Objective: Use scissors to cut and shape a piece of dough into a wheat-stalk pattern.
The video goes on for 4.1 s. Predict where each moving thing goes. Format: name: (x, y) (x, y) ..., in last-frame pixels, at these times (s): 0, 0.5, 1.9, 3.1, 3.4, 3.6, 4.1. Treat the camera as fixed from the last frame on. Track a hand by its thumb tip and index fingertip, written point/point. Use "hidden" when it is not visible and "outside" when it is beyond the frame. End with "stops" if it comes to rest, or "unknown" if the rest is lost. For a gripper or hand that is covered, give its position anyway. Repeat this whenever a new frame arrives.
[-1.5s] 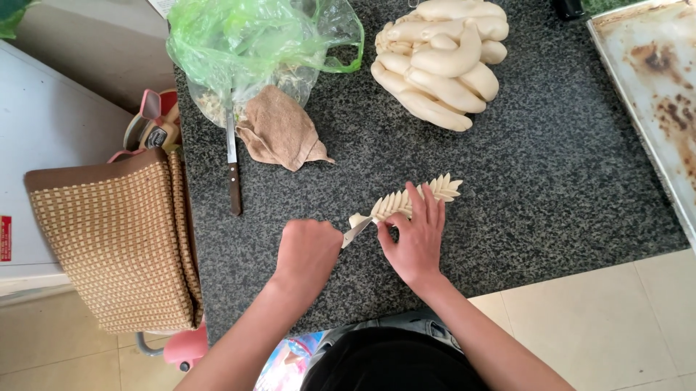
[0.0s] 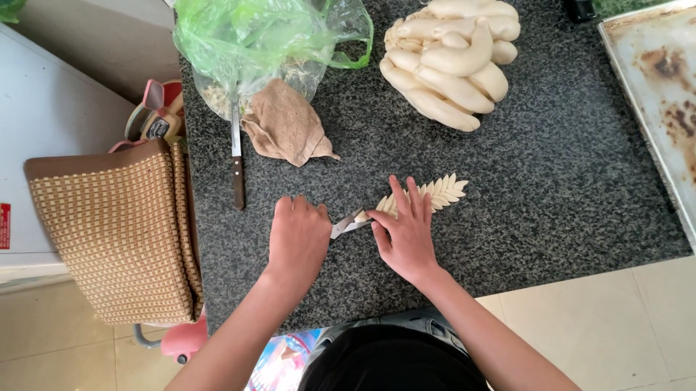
blue-and-black-handled scissors: (335, 230) (343, 233) (320, 235) stops
left hand: (310, 222)/(315, 213) (311, 233)/(318, 247) (285, 234)/(293, 248) stops
right hand: (374, 222)/(370, 216) (368, 228)/(370, 215) (369, 233)/(371, 209) (377, 204)/(383, 199) (380, 215)/(374, 204) (373, 230)/(368, 210) (379, 224)/(375, 199)

